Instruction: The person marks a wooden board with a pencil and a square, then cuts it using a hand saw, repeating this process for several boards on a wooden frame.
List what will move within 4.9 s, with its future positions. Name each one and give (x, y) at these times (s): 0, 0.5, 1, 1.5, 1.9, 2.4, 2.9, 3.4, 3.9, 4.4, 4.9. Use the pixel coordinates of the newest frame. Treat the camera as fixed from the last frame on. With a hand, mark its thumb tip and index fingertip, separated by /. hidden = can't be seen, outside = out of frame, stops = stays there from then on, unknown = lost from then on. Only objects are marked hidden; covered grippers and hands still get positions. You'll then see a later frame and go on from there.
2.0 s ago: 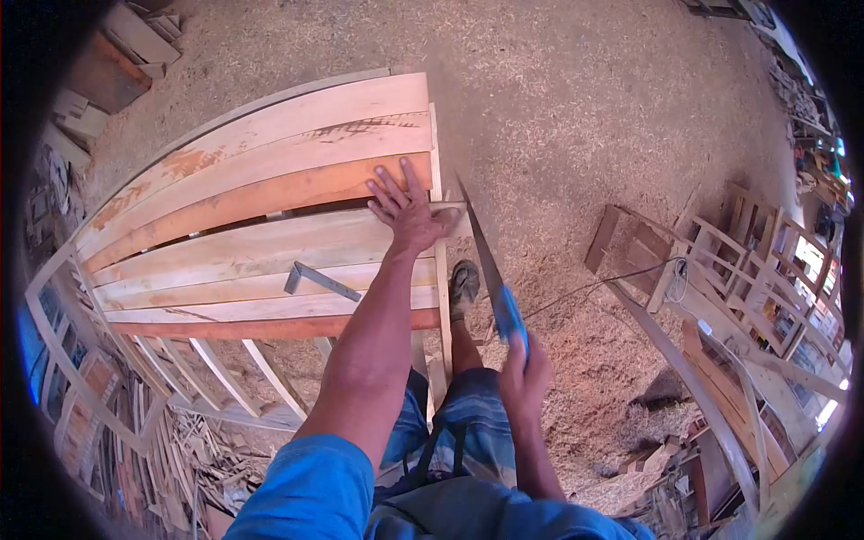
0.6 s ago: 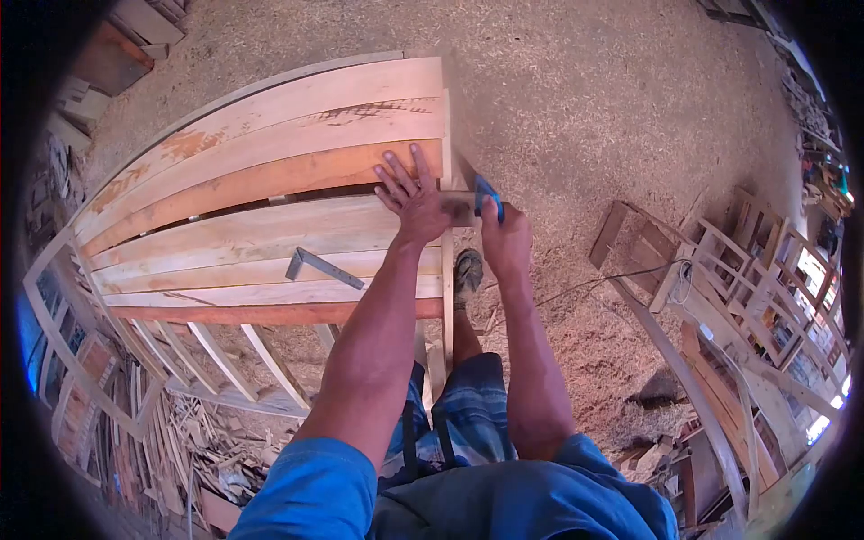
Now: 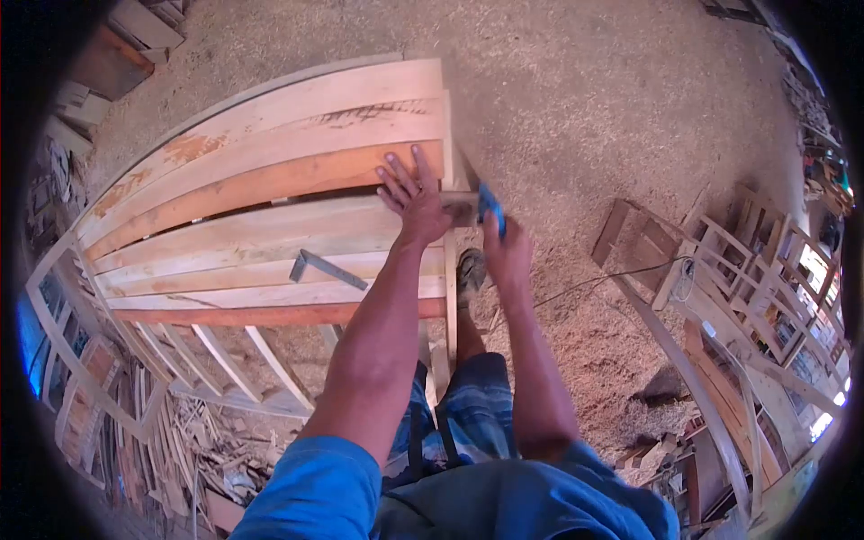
hand saw with blue handle: (479, 189) (478, 187) (486, 218) (483, 208) (497, 267) (501, 292) (511, 329) (346, 296) (343, 288) stops
pale wooden plank: (283, 223) (286, 222) (287, 223) (291, 223) (293, 222) (294, 224) (264, 240) (219, 247) (202, 253) (196, 258) (184, 259)
left hand: (460, 206)/(412, 147) (462, 206)/(411, 150) (463, 207)/(411, 149) (465, 208)/(412, 149) (464, 207)/(414, 147) (467, 207)/(413, 147) (464, 199)/(410, 150) (240, 237)/(225, 249) (225, 213)/(219, 252) (226, 221)/(218, 254) (206, 218)/(209, 232)
right hand: (491, 216)/(494, 226) (490, 219)/(492, 231) (497, 265)/(500, 277) (493, 242)/(496, 248) (506, 310)/(509, 309) (509, 344)/(513, 339) (489, 365)/(508, 338) (404, 329)/(377, 321) (461, 197)/(490, 184) (441, 214)/(485, 196) (430, 225)/(451, 209)

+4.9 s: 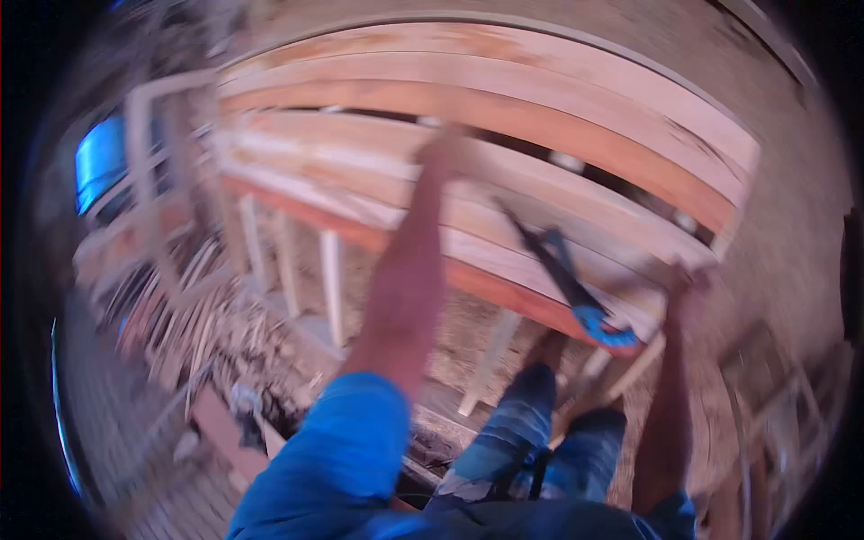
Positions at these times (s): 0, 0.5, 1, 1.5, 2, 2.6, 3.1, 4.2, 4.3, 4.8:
hand saw with blue handle: (570, 286) (570, 286) (570, 286) (570, 286) (570, 286) (570, 286) (572, 296) (715, 385) (710, 386) (729, 357)
pale wooden plank: (412, 148) (558, 182) (569, 175) (571, 175) (573, 177) (568, 178) (568, 178) (541, 168) (540, 167) (555, 172)
left hand: (458, 125)/(436, 143) (507, 163)/(441, 150) (528, 168)/(470, 132) (537, 168)/(465, 147) (530, 168)/(464, 143) (664, 212)/(671, 167) (660, 242)/(646, 195) (696, 236)/(678, 188) (700, 230)/(681, 184) (711, 233)/(682, 182)
right hand: (675, 270)/(694, 266) (678, 260)/(715, 275) (703, 247)/(698, 258) (705, 240)/(699, 263) (706, 236)/(706, 249) (665, 344)/(672, 332) (607, 345)/(613, 332) (690, 448)/(698, 427) (687, 448)/(696, 428) (712, 420)/(714, 402)

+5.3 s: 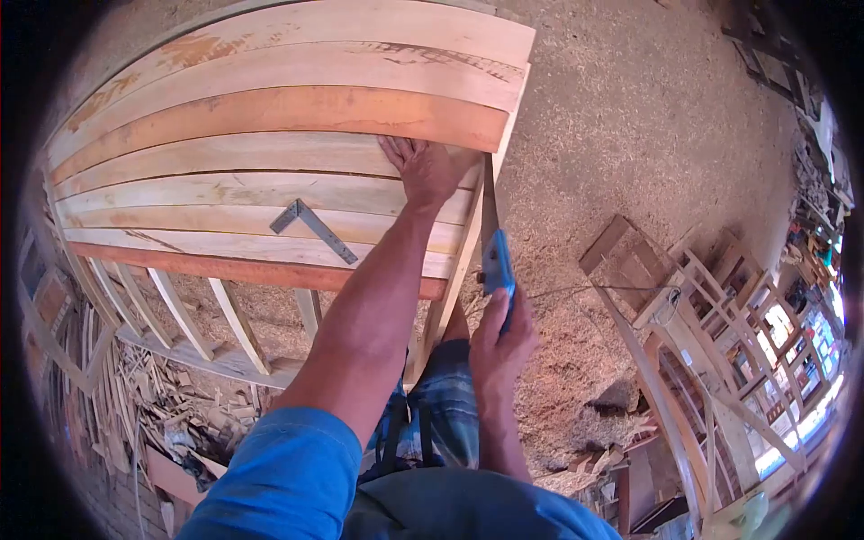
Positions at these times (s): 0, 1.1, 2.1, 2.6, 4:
hand saw with blue handle: (493, 243) (501, 294) (501, 259) (502, 228) (498, 236)
left hand: (484, 149)/(426, 104) (479, 152)/(429, 111) (471, 161)/(432, 121) (473, 165)/(435, 117) (463, 163)/(430, 123)
right hand: (504, 291)/(507, 276) (509, 367)/(507, 351) (506, 305)/(507, 296) (507, 259)/(508, 257) (501, 261)/(503, 256)

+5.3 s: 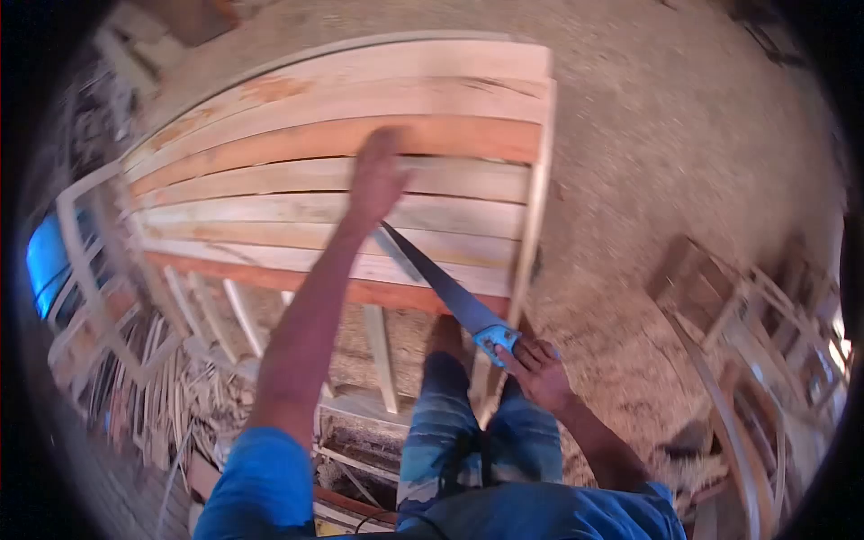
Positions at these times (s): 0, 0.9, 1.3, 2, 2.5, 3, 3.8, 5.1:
hand saw with blue handle: (462, 302) (426, 282) stops
yellow pencil: hidden hidden hidden (555, 193) (550, 180) (549, 175) (552, 178) (506, 153)
orange wooden plank: (313, 140) (313, 146) (326, 145) (354, 137) hidden hidden hidden (312, 154)
left hand: (407, 168)/(393, 130) (417, 157)/(417, 118) (417, 155)/(344, 143) (417, 154)/(344, 148) unknown
right hand: (517, 374)/(503, 349) (740, 437)/(788, 403) (731, 375)/(769, 353) (545, 178)/(543, 172) (545, 162)/(550, 140) (544, 161)/(548, 136) (544, 160)/(547, 139) (503, 168)/(490, 127)

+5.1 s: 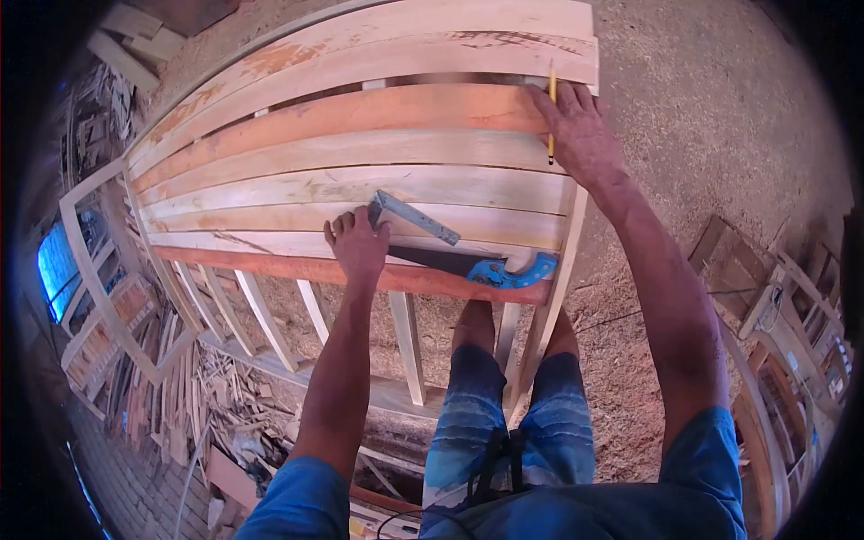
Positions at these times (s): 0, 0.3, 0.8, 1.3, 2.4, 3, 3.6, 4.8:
hand saw with blue handle: (456, 263) (456, 263) (456, 263) (456, 263) (456, 263) (456, 263) (456, 263) (686, 210)
metal try square: (402, 211) (400, 205) (624, 128) (632, 137) (634, 139) (623, 131) (400, 164) (400, 164)
yellow pencil: (552, 115) (606, 133) (642, 263) (667, 251) (669, 158) (742, 288) hidden hidden
orange wooden plank: (324, 115) (405, 110) (455, 106) (439, 106) (399, 118) (388, 106) (388, 106) (375, 110)
left hand: (383, 222)/(363, 209) (376, 207)/(366, 192) (605, 106)/(618, 87) (624, 116)/(627, 94) (633, 129)/(634, 98) (613, 117)/(610, 93) (421, 245)/(396, 255) (564, 143)/(566, 95)
right hand: (549, 132)/(534, 85) (598, 147)/(592, 106) (637, 243)/(643, 234) (666, 226)/(662, 218) (671, 161)/(666, 145) (753, 322)/(752, 273) unknown

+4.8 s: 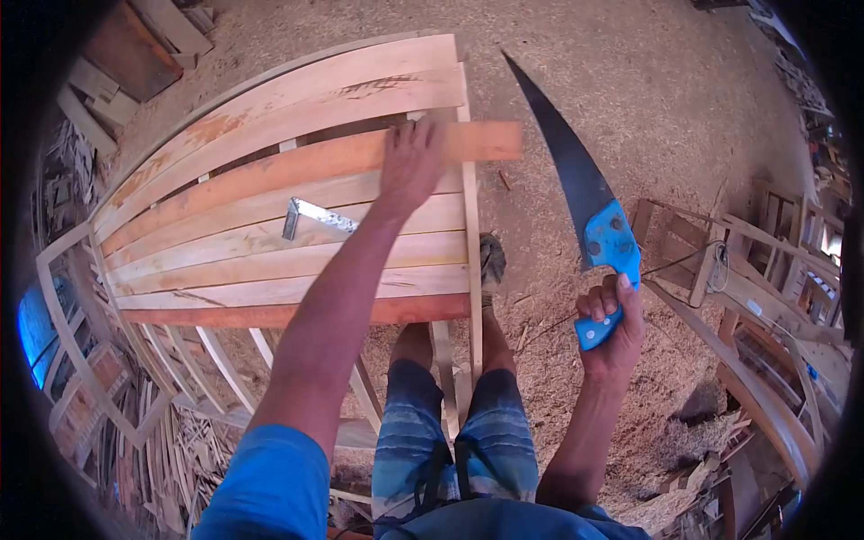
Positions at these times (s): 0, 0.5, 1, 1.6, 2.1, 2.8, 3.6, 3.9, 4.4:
hand saw with blue handle: (589, 196) (547, 204) (522, 188) (516, 181) (507, 142) (514, 176) (536, 222) (522, 182) (511, 158)
left hand: (444, 164)/(436, 121) (439, 145)/(421, 81) (484, 111)/(422, 66) (486, 112)/(422, 67) (489, 112)/(421, 66) (482, 121)/(421, 68) stops
right hand: (630, 278)/(620, 276) (567, 249)/(581, 224) (547, 195)/(549, 188) (552, 172)/(544, 172) (527, 125)/(520, 132) (540, 147)/(535, 162) (565, 197)/(555, 210) (547, 150)/(543, 174) (525, 118)/(527, 152)

